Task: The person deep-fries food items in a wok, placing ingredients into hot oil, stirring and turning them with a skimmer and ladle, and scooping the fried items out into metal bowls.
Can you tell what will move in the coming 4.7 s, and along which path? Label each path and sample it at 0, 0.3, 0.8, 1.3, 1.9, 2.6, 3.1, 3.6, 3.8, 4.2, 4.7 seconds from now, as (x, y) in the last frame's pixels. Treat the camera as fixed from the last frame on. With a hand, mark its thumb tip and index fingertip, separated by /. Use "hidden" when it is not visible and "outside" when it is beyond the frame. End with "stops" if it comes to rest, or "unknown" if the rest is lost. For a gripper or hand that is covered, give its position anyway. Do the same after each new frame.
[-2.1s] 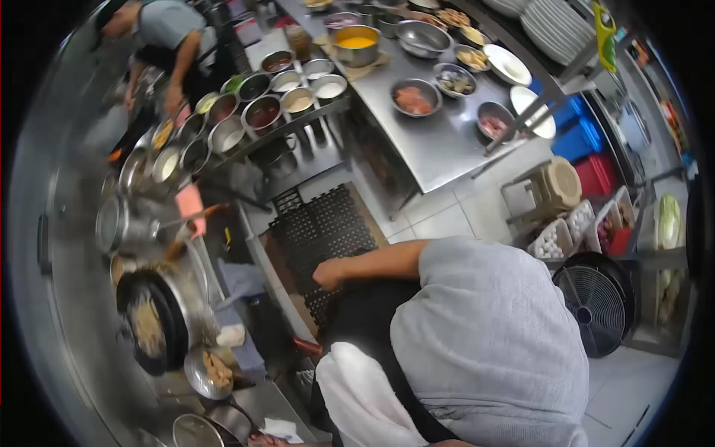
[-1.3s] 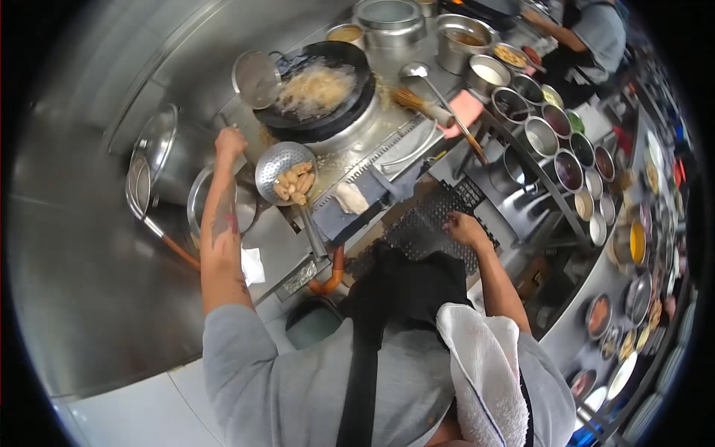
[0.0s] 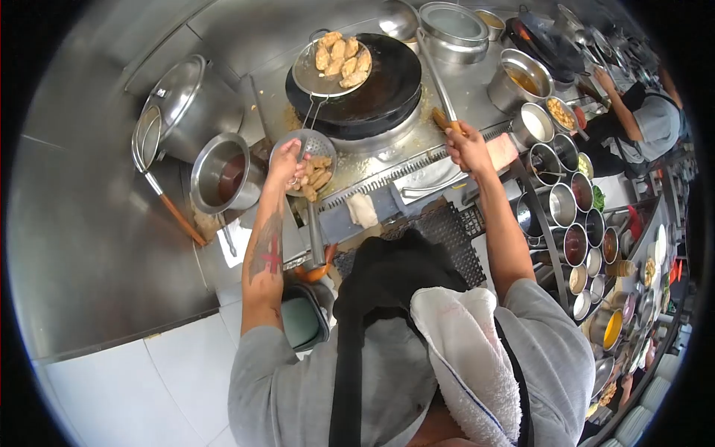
wire mesh skimmer: (332, 67) (307, 85) (284, 165) (265, 156) (206, 182) (215, 166) stops
long steel ladle with wooden handle: (429, 67) (448, 81) (485, 103) (484, 130) (475, 126) (481, 134) stops
steel bowl for floured eggplant: (558, 404) (558, 404) (558, 404) (558, 404) (558, 404) (558, 404) (558, 404) (569, 404) (583, 373) (416, 157) (358, 95)
metal tongs: hidden hidden hidden hidden hidden (243, 246) (532, 396) outside (573, 417) (507, 205) (380, 96)
batch of fried chicken pieces: (342, 59) (320, 73) (290, 156) (306, 161) (308, 167) stops
batch of eggplant pieces: (557, 404) (557, 404) (557, 404) (557, 404) (557, 404) (557, 404) (557, 404) (567, 404) (580, 373) (411, 165) (352, 99)
left hand: (298, 140)/(304, 144) (272, 172)/(278, 175) (279, 257)/(282, 256) (275, 249)/(273, 244) (225, 262)/(232, 256) (257, 263)/(259, 267) (537, 392)/(533, 389) (562, 406)/(561, 406) (574, 371)/(570, 371) (384, 165)/(382, 176) (331, 85)/(329, 81)
right hand: (449, 132)/(446, 126) (457, 147)/(456, 145) (497, 170)/(493, 167) (505, 184)/(508, 171) (446, 190)/(452, 172) (372, 272)/(373, 254) (543, 418)/(541, 412) outside (557, 422)/(564, 420) (530, 235)/(535, 217) (401, 100)/(402, 101)

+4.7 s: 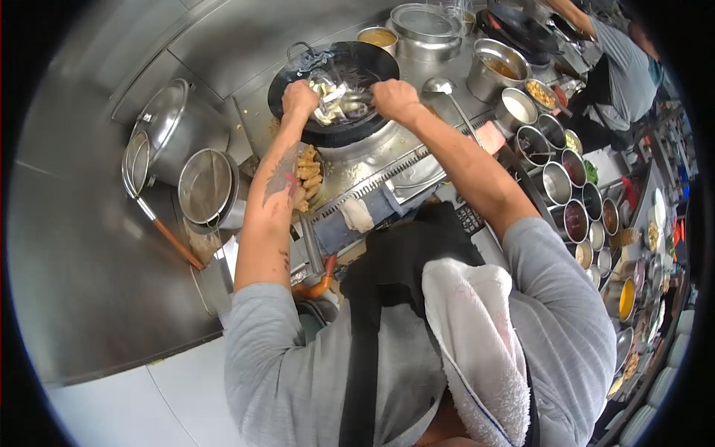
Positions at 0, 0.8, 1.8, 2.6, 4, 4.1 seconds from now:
steel bowl for floured eggplant: (338, 98) (324, 99) (338, 94) (316, 98) (279, 104) (292, 98)
metal tongs: (360, 95) (342, 100) (343, 98) hidden hidden (296, 104)
batch of eggplant pieces: (333, 103) (342, 84) stops
left hand: (311, 91)/(309, 87) (295, 97)/(292, 107) (302, 92)/(301, 101) (290, 101)/(288, 108) (263, 113)/(262, 121) (272, 105)/(267, 116)
right hand: (381, 96)/(382, 97) (355, 99)/(358, 99) (366, 101)/(364, 102) (345, 103)/(345, 103) (331, 80)/(331, 81) (323, 90)/(324, 90)

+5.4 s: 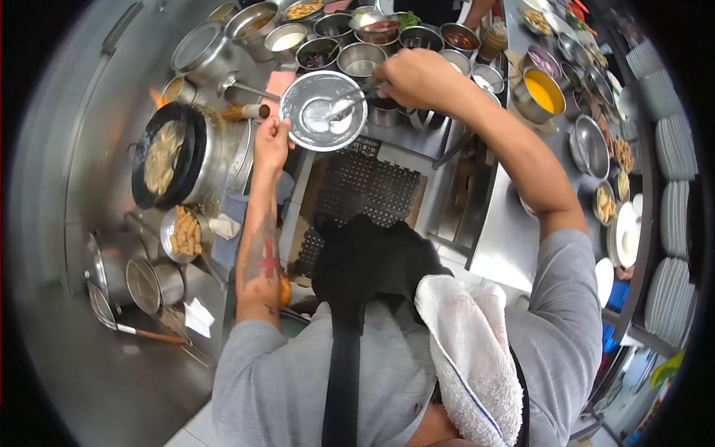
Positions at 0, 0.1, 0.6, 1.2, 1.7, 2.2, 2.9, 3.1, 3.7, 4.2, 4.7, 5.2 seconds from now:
steel bowl for floured eggplant: (323, 111) (314, 112) (199, 176) (285, 177) (539, 227) (583, 200) stops
metal tongs: (355, 96) (350, 108) (154, 153) (134, 120) (480, 75) (545, 115) (413, 150) (428, 147) (530, 164) (373, 156) (215, 339) (183, 240)
small steel bowl of yellow food strips: (604, 202) (604, 202) (604, 202) (604, 202) (604, 202) (604, 202) (610, 201) (605, 203) (599, 220) (531, 246) hidden hidden
left hand: (289, 120)/(287, 131) (280, 122)/(277, 135) (176, 209)/(183, 214) (238, 204)/(242, 214) (550, 227)/(543, 232) (520, 184)/(525, 191) (418, 162)/(423, 170) (434, 164)/(435, 170) (531, 184)/(530, 182) (376, 197)/(375, 185) (230, 338)/(230, 339) (196, 269)/(200, 266)
right hand: (389, 91)/(385, 77) (385, 100)/(381, 86) (167, 140)/(169, 134) (147, 129)/(160, 123) (484, 122)/(483, 116) (547, 154)/(542, 147) (608, 201)/(611, 200) (604, 218)/(604, 217) (597, 242)/(595, 249) (582, 216)/(591, 211) (199, 257)/(188, 242) (217, 258)/(223, 245)

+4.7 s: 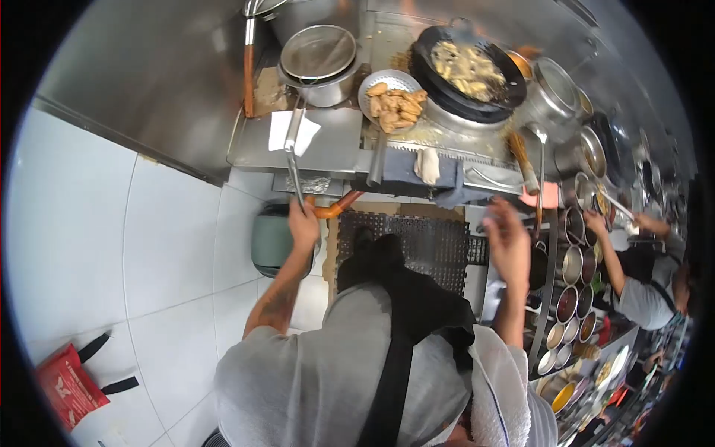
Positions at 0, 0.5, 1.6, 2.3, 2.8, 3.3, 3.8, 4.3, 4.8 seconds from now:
wire mesh skimmer: (318, 53) (318, 53) (318, 53) (318, 53) (438, 19) (520, 67) (559, 92) (520, 79) (518, 75)
metal tongs: (295, 179) (464, 160) hidden (269, 197) hidden hidden hidden hidden hidden
left hand: (306, 202)/(302, 200) (435, 183)/(433, 182) (578, 83)/(573, 77) (269, 213)/(266, 215) (287, 114)/(270, 115) (310, 276)/(297, 273) (296, 260)/(280, 257) (310, 272)/(293, 270) (297, 262)/(287, 258)
right hand: (488, 221)/(497, 200) (453, 210)/(460, 210) (555, 269)/(553, 268) (304, 136)/(305, 146) (435, 89)/(432, 91) (543, 118)/(538, 119) (556, 126)/(552, 126) (540, 125)/(536, 125) (537, 122)/(532, 120)

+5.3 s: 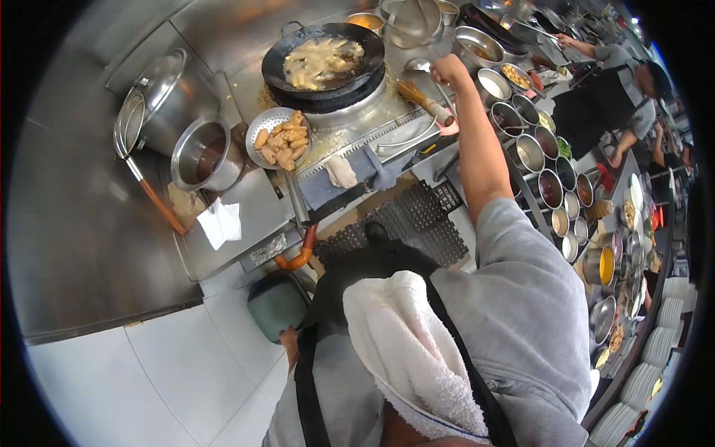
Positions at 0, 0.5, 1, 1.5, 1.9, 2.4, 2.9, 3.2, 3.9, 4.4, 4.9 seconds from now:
wire mesh skimmer: (412, 20) (435, 33) (439, 34) (309, 10) (266, 44) (312, 41) (290, 30) (242, 45) (241, 41) (310, 50) (283, 30)
long steel ladle with wooden handle: (422, 69) (422, 69) (422, 69) (422, 69) (458, 89) (465, 96) (465, 96) (458, 67) (405, 38) (450, 46) (478, 83)
left hand: (295, 325)/(290, 328) (363, 217)/(357, 206) (393, 173)/(394, 179) (339, 92)/(335, 84) (275, 88)/(270, 84) (309, 78)/(309, 80) (297, 79)/(299, 78) (251, 101)/(248, 97) (230, 97)/(231, 96) (291, 87)/(299, 89) (272, 73)/(274, 74)
right hand: (429, 70)/(428, 74) (426, 97)/(423, 94) (472, 103)/(465, 105) (406, 97)/(408, 80) (469, 134)/(473, 129) (463, 138)/(467, 138) (472, 134)/(474, 138) (460, 124)/(460, 131) (419, 77)/(421, 85) (453, 101)/(450, 102) (472, 127)/(471, 128)

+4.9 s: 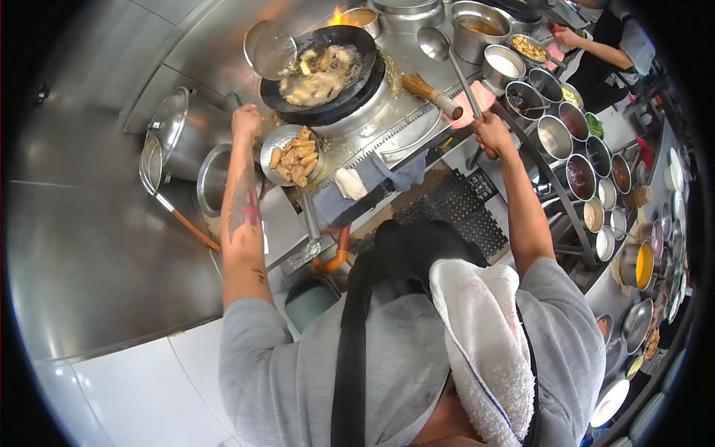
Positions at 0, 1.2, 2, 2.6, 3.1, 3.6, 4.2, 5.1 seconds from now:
wire mesh skimmer: (270, 50) (290, 44) (292, 72) (285, 52) (243, 59) (219, 81) (262, 68) (255, 55)
long steel ladle with wooden handle: (458, 76) (484, 119) (441, 88) (441, 88) (441, 88) (441, 88) (451, 66) (315, 33)
left hand: (255, 108)/(259, 106) (268, 102)/(275, 103) (274, 120)/(278, 123) (270, 114)/(277, 114) (238, 117)/(244, 119) (216, 135)/(215, 136) (260, 110)/(258, 114) (223, 107)/(224, 107)
right hand: (474, 121)/(474, 122) (490, 135)/(492, 133) (484, 173)/(493, 157) (484, 221)/(486, 221) (487, 247)/(489, 246) (501, 197)/(509, 192) (468, 118)/(474, 117) (382, 55)/(387, 56)

